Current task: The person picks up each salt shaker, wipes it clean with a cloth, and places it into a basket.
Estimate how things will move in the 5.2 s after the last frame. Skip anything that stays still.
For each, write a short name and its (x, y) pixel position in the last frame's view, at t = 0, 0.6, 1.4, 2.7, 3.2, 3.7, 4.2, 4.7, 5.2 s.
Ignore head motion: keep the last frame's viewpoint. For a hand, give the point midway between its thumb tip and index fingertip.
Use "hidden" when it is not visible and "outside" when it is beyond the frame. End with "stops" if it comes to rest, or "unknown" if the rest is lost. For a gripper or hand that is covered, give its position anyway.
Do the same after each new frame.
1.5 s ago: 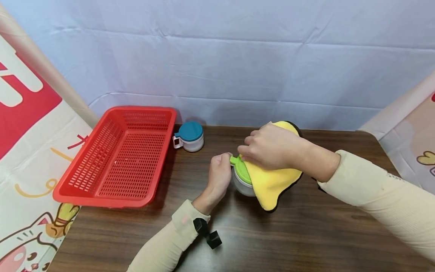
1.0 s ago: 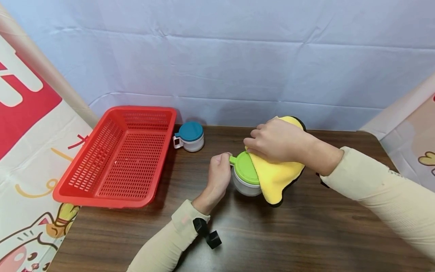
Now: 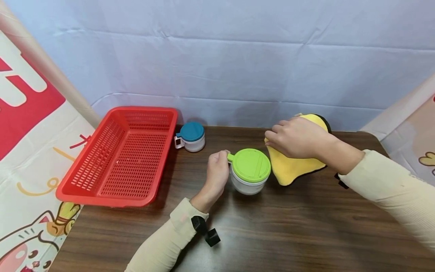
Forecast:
green-lidded salt shaker: (249, 172) (247, 169) (248, 168) (243, 173) (240, 178) (241, 179) (244, 177) (245, 176) (249, 174)
yellow cloth: (297, 156) (302, 159) (304, 171) (278, 178) (273, 178) (272, 177) (273, 172) (275, 171) (280, 167)
right hand: (278, 143) (284, 149) (285, 171) (256, 174) (252, 167) (250, 163) (252, 157) (255, 155) (266, 146)

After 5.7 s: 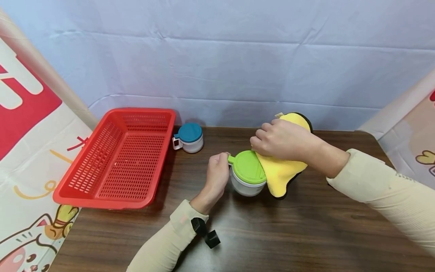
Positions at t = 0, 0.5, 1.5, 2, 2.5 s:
green-lidded salt shaker: (248, 173) (247, 171) (238, 166) (229, 164) (220, 162)
yellow cloth: (285, 160) (295, 153) (322, 162) (322, 181) (324, 194)
left hand: (234, 160) (230, 158) (221, 154) (212, 153) (203, 152)
right hand: (266, 142) (276, 145) (312, 144) (315, 159) (315, 176)

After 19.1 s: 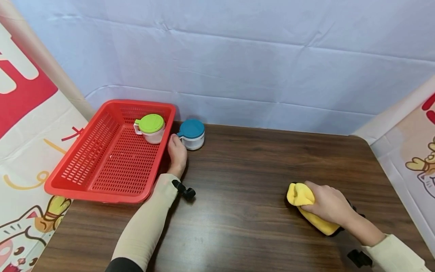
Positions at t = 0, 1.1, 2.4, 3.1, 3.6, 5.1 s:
blue-lidded salt shaker: (192, 134) (206, 136) (239, 142) (252, 142) (255, 143) (254, 148)
yellow cloth: (315, 208) (308, 188) (275, 176) (254, 167) (254, 164) (269, 168)
left hand: (183, 137) (193, 138) (224, 143) (234, 148) (237, 149) (237, 154)
right hand: (306, 199) (307, 180) (281, 174) (260, 165) (254, 151) (262, 161)

